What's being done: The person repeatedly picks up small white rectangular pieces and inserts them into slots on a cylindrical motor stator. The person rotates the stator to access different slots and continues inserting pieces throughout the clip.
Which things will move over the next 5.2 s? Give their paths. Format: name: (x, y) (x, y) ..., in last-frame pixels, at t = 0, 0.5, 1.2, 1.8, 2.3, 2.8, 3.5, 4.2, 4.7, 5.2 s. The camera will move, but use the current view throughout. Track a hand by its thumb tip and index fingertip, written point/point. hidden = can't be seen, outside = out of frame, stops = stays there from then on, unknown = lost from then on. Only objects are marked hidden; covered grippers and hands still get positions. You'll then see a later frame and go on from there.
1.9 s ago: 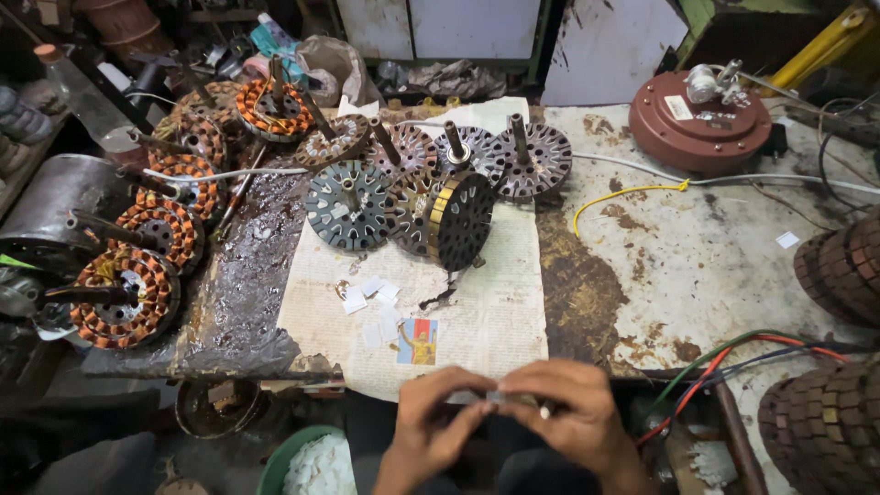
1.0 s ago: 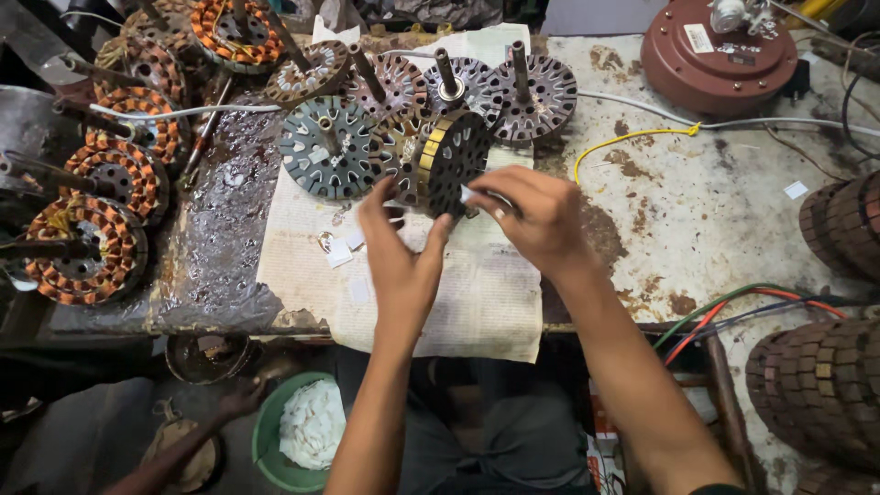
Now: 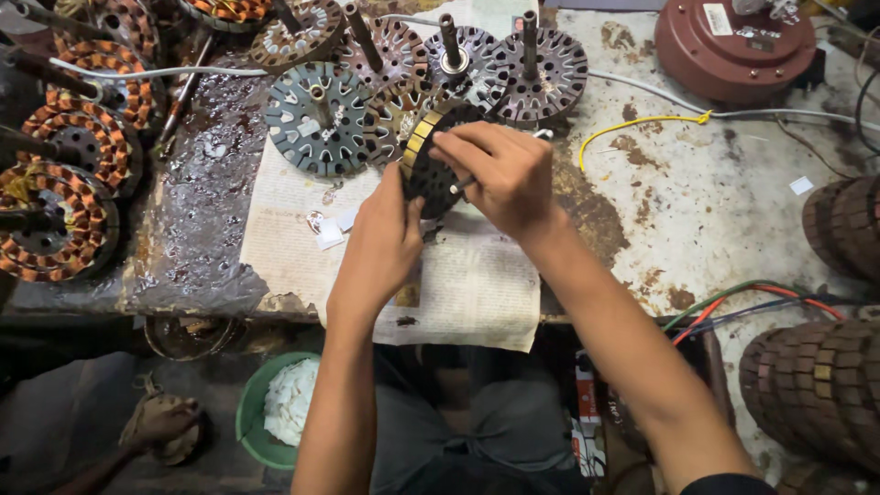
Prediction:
black slotted motor stator with brass-colored rim: (440, 159) (434, 157) (444, 158) (468, 166) (470, 159) (465, 162) (457, 162) (439, 163) (437, 172) (437, 172)
thin dark pen-like tool with white tip: (462, 184) (468, 166) (479, 176) (520, 153) (524, 144) (523, 144) (522, 139) (506, 128) (562, 128) (566, 105)
small white insulation piece: hidden hidden hidden (469, 164) (470, 159) (466, 162) (460, 153) (449, 143) stops
left hand: (419, 200)/(406, 179) (419, 196)/(407, 175) (406, 210)/(402, 163) (413, 212)/(421, 149) (464, 166)/(452, 139) (454, 172)/(449, 143) (437, 171)/(421, 147) (422, 166)/(389, 122) (362, 255)/(356, 230) (356, 230)/(341, 214)
right hand: (436, 155)/(442, 139) (440, 143)/(448, 133) (430, 177)/(449, 150) (471, 181)/(476, 137) (488, 163)/(478, 132) (480, 169)/(470, 137) (470, 151)/(472, 122) (461, 158)/(456, 118) (533, 87)/(513, 77) (519, 97)/(511, 83)

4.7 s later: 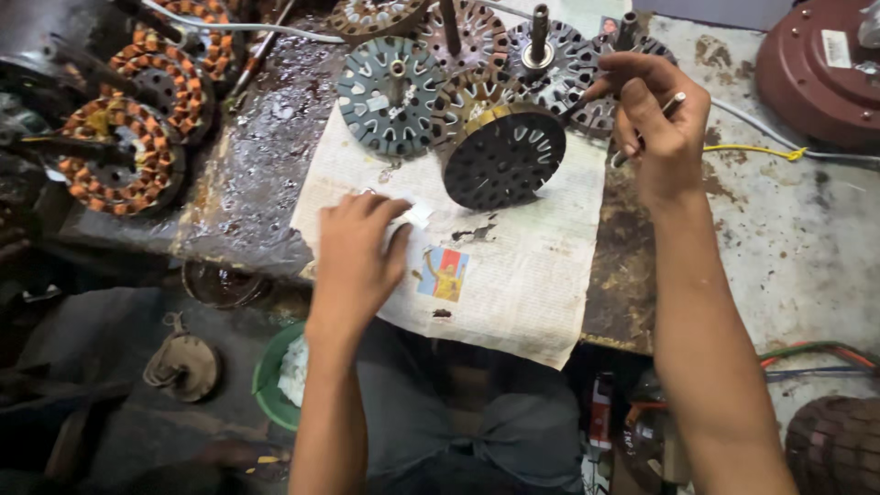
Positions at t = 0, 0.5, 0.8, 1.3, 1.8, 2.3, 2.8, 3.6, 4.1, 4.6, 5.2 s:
thin dark pen-like tool with white tip: (649, 128) (657, 103) (665, 145) (543, 376) (501, 367) (502, 371) (493, 387) (540, 382) (560, 382) (574, 288) (539, 160)
small white insulation piece: hidden hidden (392, 204) (468, 356) (490, 373) (491, 377) (485, 387) (498, 382) (508, 361) (517, 267) (499, 139)
left hand: (409, 228)/(406, 202) (405, 201)/(393, 182) (390, 207)/(383, 197) (459, 359)/(453, 350) (479, 381)/(483, 371) (486, 398)/(487, 379) (477, 380)/(483, 373) (484, 387)/(489, 371) (493, 367)/(495, 350) (490, 282)/(484, 233) (457, 190)/(438, 140)
right hand: (628, 78)/(604, 64) (607, 87)/(599, 71) (729, 67)/(648, 57) (534, 374)/(540, 367) (511, 380)/(509, 363) (510, 376)/(514, 374) (493, 391)/(506, 382) (508, 393)/(515, 366) (510, 376)/(524, 346) (522, 273)/(534, 261) (504, 143)/(517, 132)

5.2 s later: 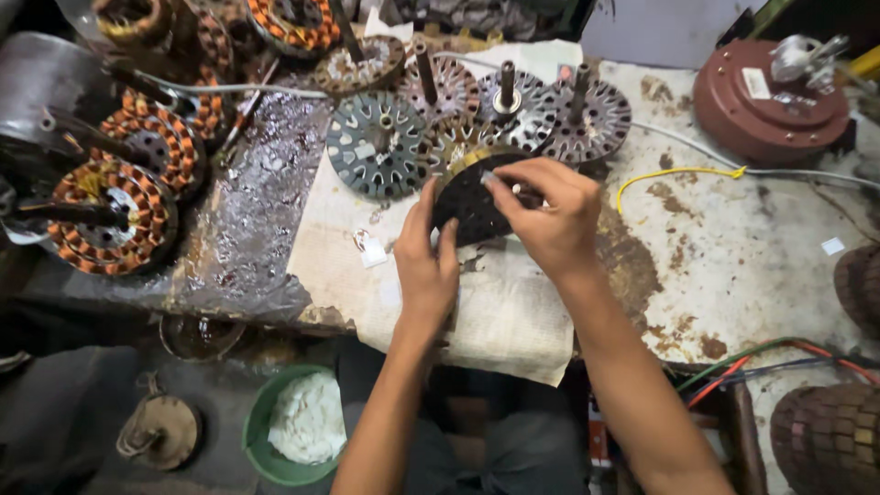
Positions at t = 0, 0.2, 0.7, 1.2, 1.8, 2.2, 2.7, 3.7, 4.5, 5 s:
black slotted motor stator with brass-colored rim: (480, 197) (478, 190) (486, 191) (489, 194) (493, 199) (498, 192) stops
thin dark pen-like tool with white tip: (524, 193) (519, 177) (551, 170) (555, 142) (545, 164) (552, 160) (567, 152) hidden (496, 385) (472, 386)
small white insulation piece: (488, 177) (491, 169) (491, 175) (495, 180) (502, 192) (501, 186) (496, 170) stops
small white insulation piece: hidden hidden hidden hidden hidden hidden hidden (384, 308) (488, 387) (463, 388)
left hand: (451, 225)/(431, 181) (452, 221)/(436, 182) (452, 222)/(437, 178) (453, 228)/(442, 188) (493, 217)/(466, 180) (491, 192)/(481, 171) (432, 191)/(405, 160) (384, 317)/(369, 295) (482, 391)/(479, 384) (457, 406)/(453, 387)
right hand: (492, 180)/(503, 170) (494, 171)/(503, 163) (496, 189)/(516, 136) (496, 187)/(503, 145) (509, 201)/(503, 163) (518, 192)/(505, 160) (520, 174)/(518, 139) (561, 372)/(534, 352) (504, 394)/(503, 378) (483, 392)/(481, 379)

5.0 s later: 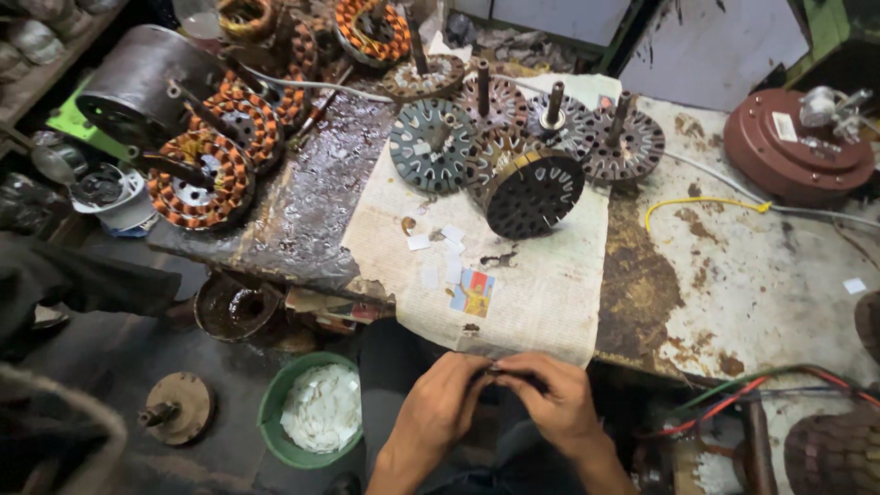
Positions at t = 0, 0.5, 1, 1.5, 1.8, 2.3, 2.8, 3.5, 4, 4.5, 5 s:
black slotted motor stator with brass-colored rim: (533, 194) (533, 194) (533, 194) (533, 194) (522, 188) (520, 191) (528, 194) (525, 200) (533, 199) (526, 213) (513, 220)
thin dark pen-like tool with white tip: (498, 371) hidden hidden hidden (546, 190) (538, 175) hidden hidden (577, 160) hidden hidden
small white insulation piece: (491, 368) (485, 373) (529, 347) (551, 222) (528, 175) (526, 178) (525, 181) hidden hidden hidden hidden
left hand: (486, 380)/(486, 361) (478, 367)/(483, 364) (518, 355)/(524, 341) (517, 242)/(505, 208) (492, 205)/(477, 175) (495, 213)/(486, 188) (492, 218)/(482, 193) (505, 215)/(488, 187) (510, 204)/(497, 186) (497, 203)/(491, 191) (483, 205)/(476, 189)
right hand: (507, 378)/(507, 365) (496, 387)/(499, 368) (537, 359)/(540, 342) (559, 233)/(567, 222) (534, 184)/(537, 167) (526, 173)/(538, 169) (530, 189)/(541, 151) (542, 192)/(540, 165) (550, 188)/(547, 157) (549, 193)/(541, 166) (535, 194)/(533, 168)

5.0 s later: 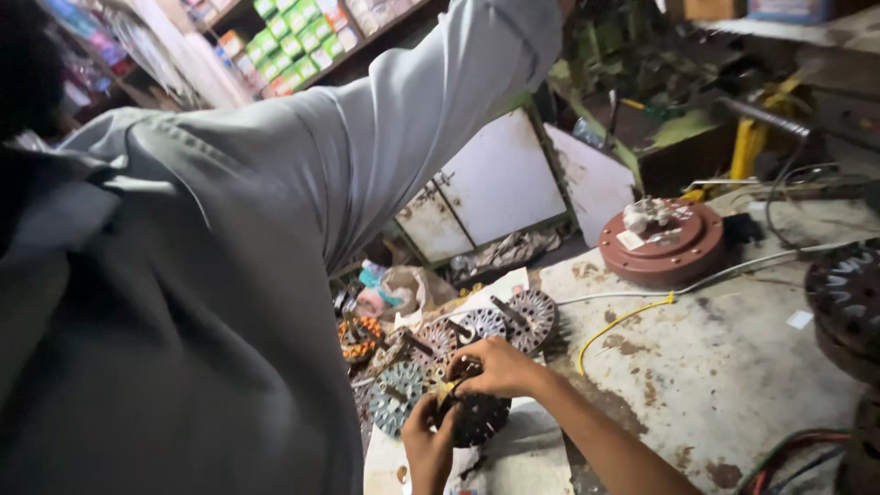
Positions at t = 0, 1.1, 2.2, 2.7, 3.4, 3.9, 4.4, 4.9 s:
black slotted motor stator with brass-colored rim: (474, 412) (480, 385) stops
thin dark pen-like tool with white tip: hidden (480, 339) (495, 333) (504, 339) (535, 484) outside outside outside
small white insulation piece: (418, 467) (418, 467) (418, 467) (414, 467) (409, 468) (395, 473) outside outside
left hand: (457, 409)/(447, 399) (467, 384)/(460, 382) (458, 379)/(448, 374) (425, 472)/(412, 460) (412, 468)/(402, 468) (405, 471)/(395, 470) outside outside
right hand: (460, 393)/(453, 373) (472, 367)/(462, 350) (476, 359)/(465, 346) (493, 327)/(486, 325) (516, 492)/(512, 485) outside outside outside

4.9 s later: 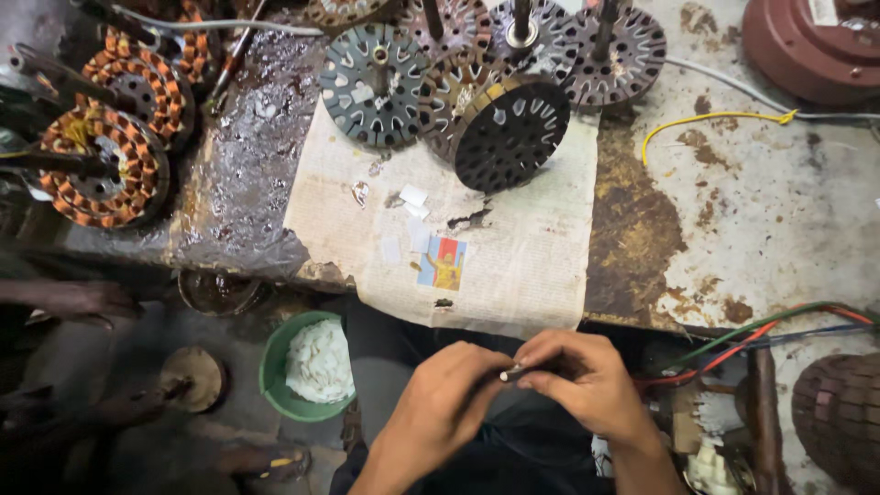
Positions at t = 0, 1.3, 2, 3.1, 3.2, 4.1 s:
black slotted motor stator with brass-colored rim: (510, 133) (510, 133) (499, 129) (498, 145) (494, 145) (523, 147)
thin dark pen-like tool with white tip: (514, 373) (602, 349) (536, 167) (531, 108) (523, 94) (608, 104)
small white insulation piece: (505, 374) (525, 340) (495, 139) (485, 139) (483, 134) (523, 146)
left hand: (504, 385)/(507, 361) (515, 349)/(516, 327) (476, 188)/(434, 142) (467, 194)/(444, 153) (467, 192)/(445, 152) (506, 165)/(503, 121)
right hand: (529, 378)/(531, 366) (539, 350)/(537, 328) (502, 149)/(505, 129) (492, 140)/(493, 89) (495, 136)/(499, 91) (545, 157)/(542, 110)

